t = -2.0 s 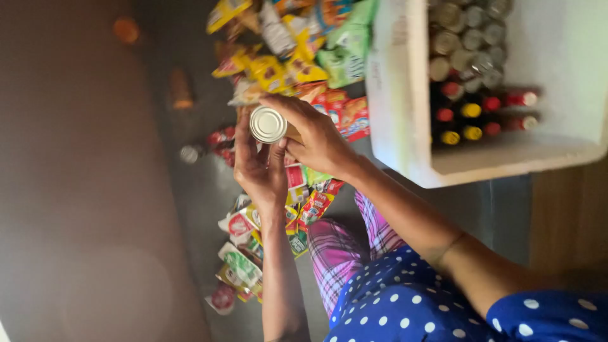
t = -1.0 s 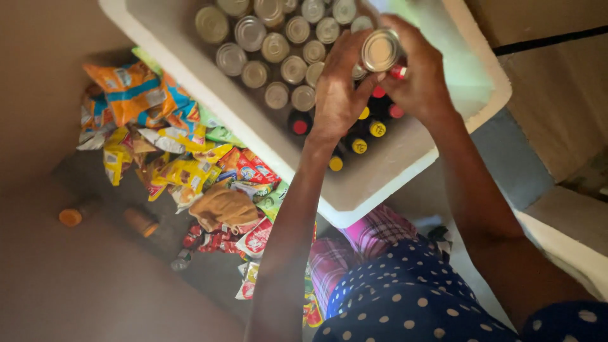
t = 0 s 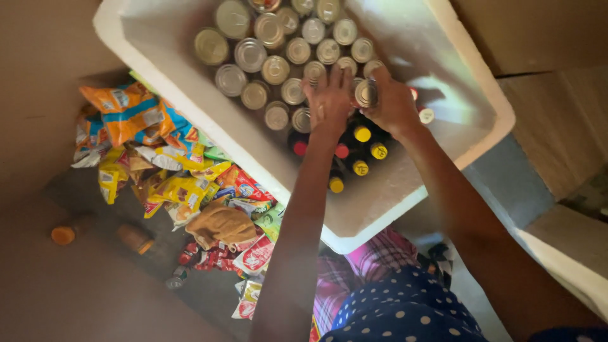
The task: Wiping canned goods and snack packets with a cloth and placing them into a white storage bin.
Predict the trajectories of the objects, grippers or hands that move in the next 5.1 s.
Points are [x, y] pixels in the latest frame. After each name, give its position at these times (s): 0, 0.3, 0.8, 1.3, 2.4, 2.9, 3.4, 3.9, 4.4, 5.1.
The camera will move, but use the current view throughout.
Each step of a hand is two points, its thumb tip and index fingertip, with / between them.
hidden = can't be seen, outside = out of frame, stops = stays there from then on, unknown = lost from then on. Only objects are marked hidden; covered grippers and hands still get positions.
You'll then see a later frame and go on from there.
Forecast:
light green Tater snack bag: [272, 221] [272, 221] [272, 221] [272, 221] [277, 217] [264, 212] [252, 177] [255, 184] stops
bunch of condiment pouches: [252, 282] [252, 282] [252, 282] [252, 282] [272, 293] [259, 256] [246, 212] [236, 222] stops
dark green and yellow vinegar pouch: hidden hidden hidden hidden [274, 340] [274, 340] [274, 340] [275, 304] [276, 281] [278, 272]
left hand: [344, 99]/[346, 67] [342, 85]/[347, 63] [350, 101]/[354, 68] [312, 220]/[297, 198] [266, 336]/[273, 331] [244, 287]/[247, 280] [222, 253]/[220, 251] [300, 288]/[282, 296] [269, 241]/[266, 244] outside
right hand: [363, 109]/[372, 75] [356, 119]/[369, 83] [353, 124]/[360, 79] [326, 182]/[336, 152] [275, 228]/[294, 202] [263, 221]/[277, 202] [259, 187]/[268, 169] [286, 266]/[285, 244] [274, 260]/[271, 254] [289, 274]/[262, 264]

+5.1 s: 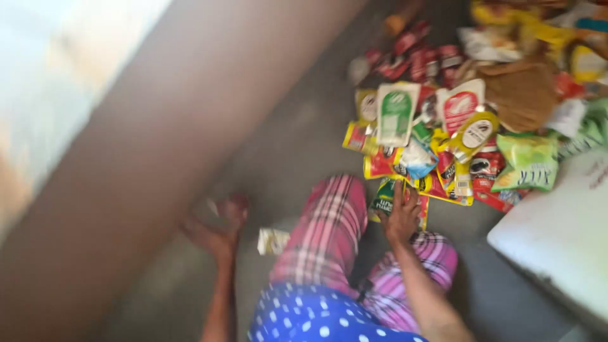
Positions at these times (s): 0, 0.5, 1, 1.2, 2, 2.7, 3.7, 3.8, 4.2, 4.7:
pull-tab can with red and green label: [361, 68] [361, 68] [361, 68] [361, 68] [361, 68] [405, 16] outside outside outside outside
tan cloth: [518, 92] [518, 92] [518, 92] [518, 92] [518, 92] [518, 92] outside outside outside outside
red and white sauce pouch: [231, 207] [321, 140] [478, 68] [477, 69] [483, 61] stops
dark green and yellow vinegar pouch: [385, 198] [393, 174] [482, 115] [481, 98] [481, 98] [481, 98] [481, 98] hidden hidden hidden
left hand: [248, 209]/[191, 203] [326, 144]/[319, 126] [495, 74]/[522, 37] [492, 75]/[509, 40] [355, 97]/[340, 78] [406, 52]/[418, 8] [447, 25]/outside [485, 14]/outside outside outside
right hand: [379, 211]/[403, 179] [391, 174]/[415, 155] [491, 129]/[535, 103] [569, 142]/outside [407, 184]/[403, 184] [555, 205]/[561, 195] outside outside outside outside

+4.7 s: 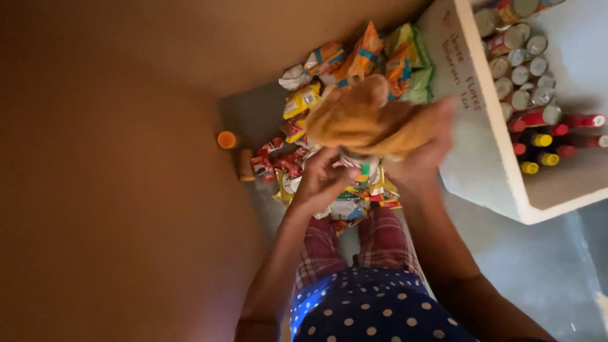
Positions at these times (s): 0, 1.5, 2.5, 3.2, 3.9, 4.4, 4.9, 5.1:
pull-tab can with red and green label: [353, 163] [471, 119] [439, 135] [425, 138] [421, 108] [566, 32] [595, 48] [571, 56]
tan cloth: [371, 122] [464, 126] [465, 112] [421, 115] [391, 109] stops
left hand: [358, 171]/[357, 150] [500, 133]/[504, 81] [461, 139]/[447, 110] [458, 135]/[435, 103] [435, 118]/[430, 80] [562, 45]/outside [571, 53]/[594, 29] [541, 64]/[570, 42]
right hand: [436, 113]/[400, 127] [535, 139]/[535, 88] [552, 78]/[520, 81] [516, 89]/[482, 101] [444, 120]/[461, 72] [566, 49]/outside [590, 50]/outside [566, 55]/[591, 37]

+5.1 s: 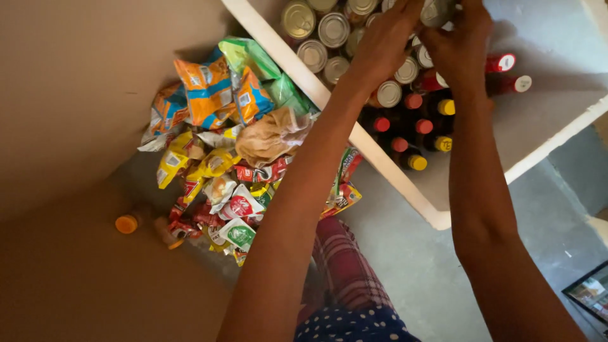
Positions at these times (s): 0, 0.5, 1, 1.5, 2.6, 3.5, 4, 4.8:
pull-tab can with red and green label: [438, 11] [416, 29] [406, 40] hidden hidden hidden hidden hidden
tan cloth: [270, 138] [270, 138] [270, 138] [270, 138] [270, 138] [258, 152] [139, 216] [136, 268]
brown jar with orange lid: [129, 222] [129, 222] [129, 222] [129, 222] [129, 222] [124, 233] [134, 231] [176, 237]
left hand: [406, 35]/outside [391, 35]/[404, 5] [388, 40]/[394, 23] [403, 34]/outside [160, 227]/[130, 217] [102, 252]/[98, 255] [129, 254]/[123, 251] [147, 263]/[166, 240]
right hand: [420, 25]/outside [404, 40]/[418, 13] [400, 51]/[409, 24] [408, 45]/[419, 10] [188, 172]/[154, 164] [244, 151]/[233, 125] [165, 232]/[144, 218] [150, 272]/[126, 255]

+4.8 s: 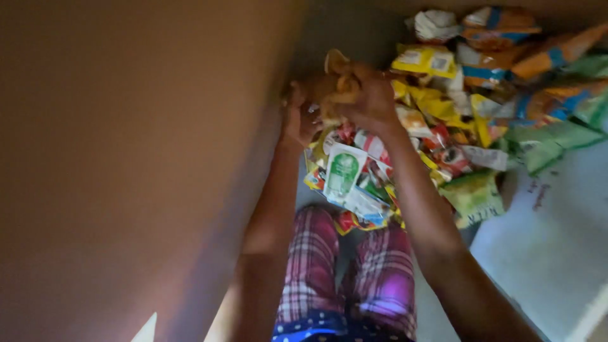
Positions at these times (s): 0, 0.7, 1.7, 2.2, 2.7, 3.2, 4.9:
tan cloth: [339, 90] [488, 136] [504, 115] [526, 148] [519, 161] outside [509, 170]
brown jar with orange lid: [315, 100] [432, 127] [462, 138] [498, 124] [512, 120] [514, 120] [466, 111]
left hand: [295, 90]/[315, 93] [431, 103]/[448, 105] [460, 111]/[478, 118] [463, 109]/[485, 115] [459, 94]/[497, 83] [530, 99]/[519, 68] [544, 108]/[509, 73]
right hand: [332, 107]/[345, 71] [463, 139]/[503, 95] [535, 100]/[540, 115] [541, 142]/outside [509, 162]/[565, 114] outside [577, 156]/[568, 105]

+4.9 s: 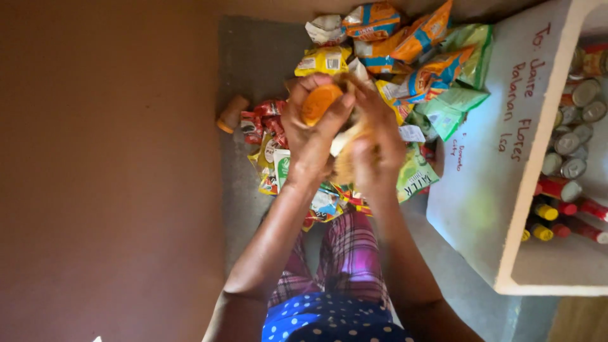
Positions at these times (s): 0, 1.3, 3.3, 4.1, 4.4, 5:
tan cloth: [351, 152] hidden [341, 98] stops
brown jar with orange lid: [324, 106] [370, 102] outside [596, 185] outside outside
left hand: [353, 98]/[328, 73] [396, 115]/[364, 78] outside [573, 178]/[598, 180] [606, 177]/outside [544, 105]/outside
right hand: [359, 138]/[361, 95] [362, 138]/[392, 88] outside [602, 211]/outside outside outside

